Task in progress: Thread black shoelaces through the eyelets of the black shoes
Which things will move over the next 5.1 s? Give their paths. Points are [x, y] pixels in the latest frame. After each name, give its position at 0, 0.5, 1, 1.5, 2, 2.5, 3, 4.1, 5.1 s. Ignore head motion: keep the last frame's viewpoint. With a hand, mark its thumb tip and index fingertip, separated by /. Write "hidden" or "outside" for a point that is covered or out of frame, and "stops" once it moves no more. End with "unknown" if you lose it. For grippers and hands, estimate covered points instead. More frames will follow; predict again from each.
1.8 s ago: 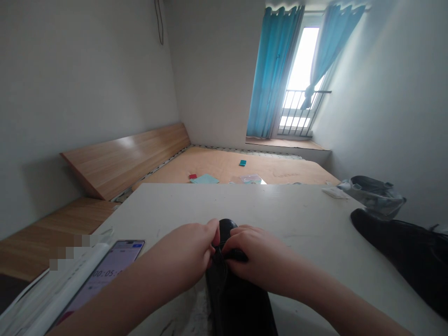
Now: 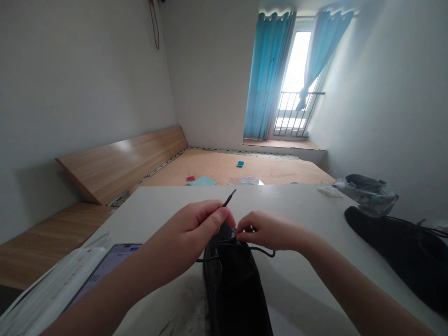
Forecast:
black shoelace: [234, 243] [238, 240] [238, 245] [259, 272] [261, 260] [241, 231] [229, 245] [231, 246] [236, 248]
left hand: [228, 209]/[232, 230] [226, 203]/[232, 224] [211, 195]/[221, 211] [258, 261]/[261, 266] [251, 229]/[253, 247] [214, 190]/[235, 200] unknown
right hand: [239, 235]/[242, 242] [236, 223]/[235, 228] [367, 163]/[332, 171] [226, 229]/[221, 226] [234, 209]/[221, 187] [241, 203]/[244, 218] [264, 183]/[266, 204] [260, 247]/[262, 249] [262, 263]/[264, 264]

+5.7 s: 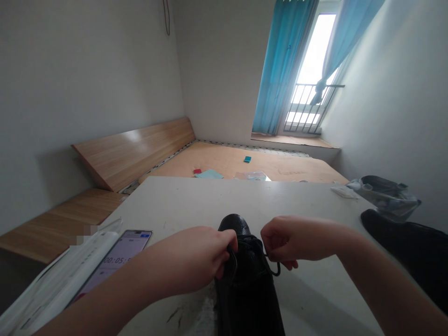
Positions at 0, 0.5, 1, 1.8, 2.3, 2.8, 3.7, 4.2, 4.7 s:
black shoelace: [251, 245] [249, 245] [249, 243] [251, 242] [268, 240] [247, 245] [262, 247] [269, 254] [277, 261]
black leather shoe: [247, 282] [246, 283] [250, 287] [254, 292] [270, 299] [251, 285] [256, 291] [253, 291] [251, 291]
left hand: [225, 254]/[229, 262] [226, 255]/[223, 268] [236, 261]/[229, 266] [241, 231]/[243, 241] [259, 229]/[270, 235] [232, 239]/[227, 244] [251, 244]/[259, 262] unknown
right hand: [276, 260]/[280, 262] [275, 261]/[278, 262] [268, 255]/[264, 255] [266, 247]/[266, 258] [271, 238]/[281, 253] [257, 244]/[268, 247] [262, 249]/[268, 247] unknown

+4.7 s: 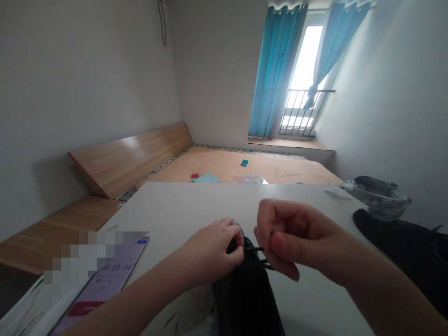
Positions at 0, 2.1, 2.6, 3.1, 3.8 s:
black shoelace: [256, 256] hidden hidden [250, 227] [240, 207]
black leather shoe: [244, 291] [243, 269] [245, 263] [246, 265] [249, 272]
left hand: [243, 251]/[243, 254] [239, 246]/[241, 244] [241, 241]/[249, 243] [240, 237]/[262, 240] [256, 222]/[249, 256]

